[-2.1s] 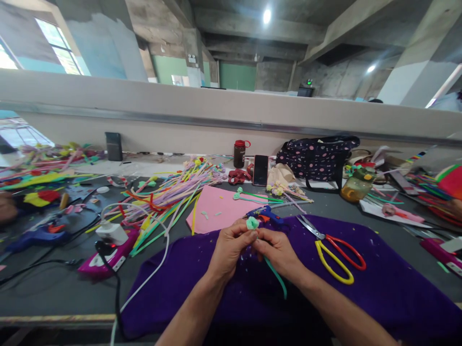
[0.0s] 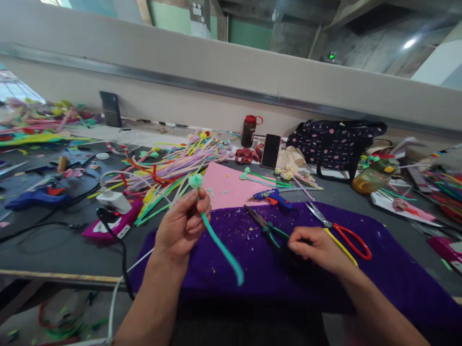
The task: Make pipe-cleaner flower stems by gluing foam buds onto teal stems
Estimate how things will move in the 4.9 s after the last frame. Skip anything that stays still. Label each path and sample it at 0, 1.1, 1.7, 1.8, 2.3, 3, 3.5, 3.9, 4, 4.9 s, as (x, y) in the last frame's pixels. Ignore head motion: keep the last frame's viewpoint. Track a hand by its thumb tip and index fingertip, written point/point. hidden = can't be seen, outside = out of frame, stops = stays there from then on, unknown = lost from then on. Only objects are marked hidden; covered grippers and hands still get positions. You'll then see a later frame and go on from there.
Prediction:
teal pipe-cleaner stem with mint foam bud: (214, 235) (238, 252) (238, 253) (237, 253) (240, 250) (257, 251) (271, 238) stops
scissors with red and yellow handles: (334, 232) (334, 232) (334, 232) (334, 232) (334, 232) (375, 214) (295, 215) (286, 221) stops
left hand: (201, 192)/(206, 197) (241, 211)/(244, 215) (242, 211)/(244, 216) (243, 212)/(245, 216) (244, 212)/(245, 216) (262, 202)/(264, 207) stops
right hand: (290, 247)/(293, 253) (286, 214)/(284, 201) (289, 214)/(289, 201) (314, 213)/(316, 199) (344, 233)/(339, 224) (349, 231)/(350, 194) (281, 226)/(285, 197) (275, 236)/(281, 199) (275, 236)/(281, 200) (275, 232)/(279, 202)

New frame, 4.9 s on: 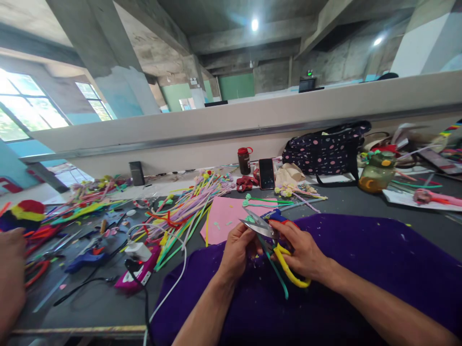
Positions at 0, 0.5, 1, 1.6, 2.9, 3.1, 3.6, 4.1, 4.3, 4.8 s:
right hand: (275, 254)/(271, 223) (276, 253)/(270, 225) (275, 259)/(269, 229) (275, 256)/(268, 230) (287, 247)/(277, 221) (285, 246)/(276, 221) (279, 249)/(275, 224) (286, 253)/(273, 226) stops

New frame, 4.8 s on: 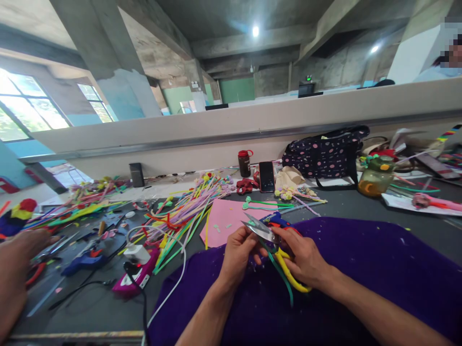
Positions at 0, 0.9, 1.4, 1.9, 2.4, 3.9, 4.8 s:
teal pipe-cleaner stem with mint foam bud: (274, 262) (275, 263) (273, 266) (267, 269) (266, 273) (272, 273) (270, 270)
scissors with red and yellow handles: (277, 247) (278, 247) (286, 244) (288, 238) (282, 245) (277, 250) (277, 249)
right hand: (286, 257)/(274, 231) (287, 257)/(273, 231) (281, 252)/(277, 228) (281, 245)/(278, 224) (279, 255)/(274, 230) (279, 259)/(273, 232) (280, 259)/(273, 233)

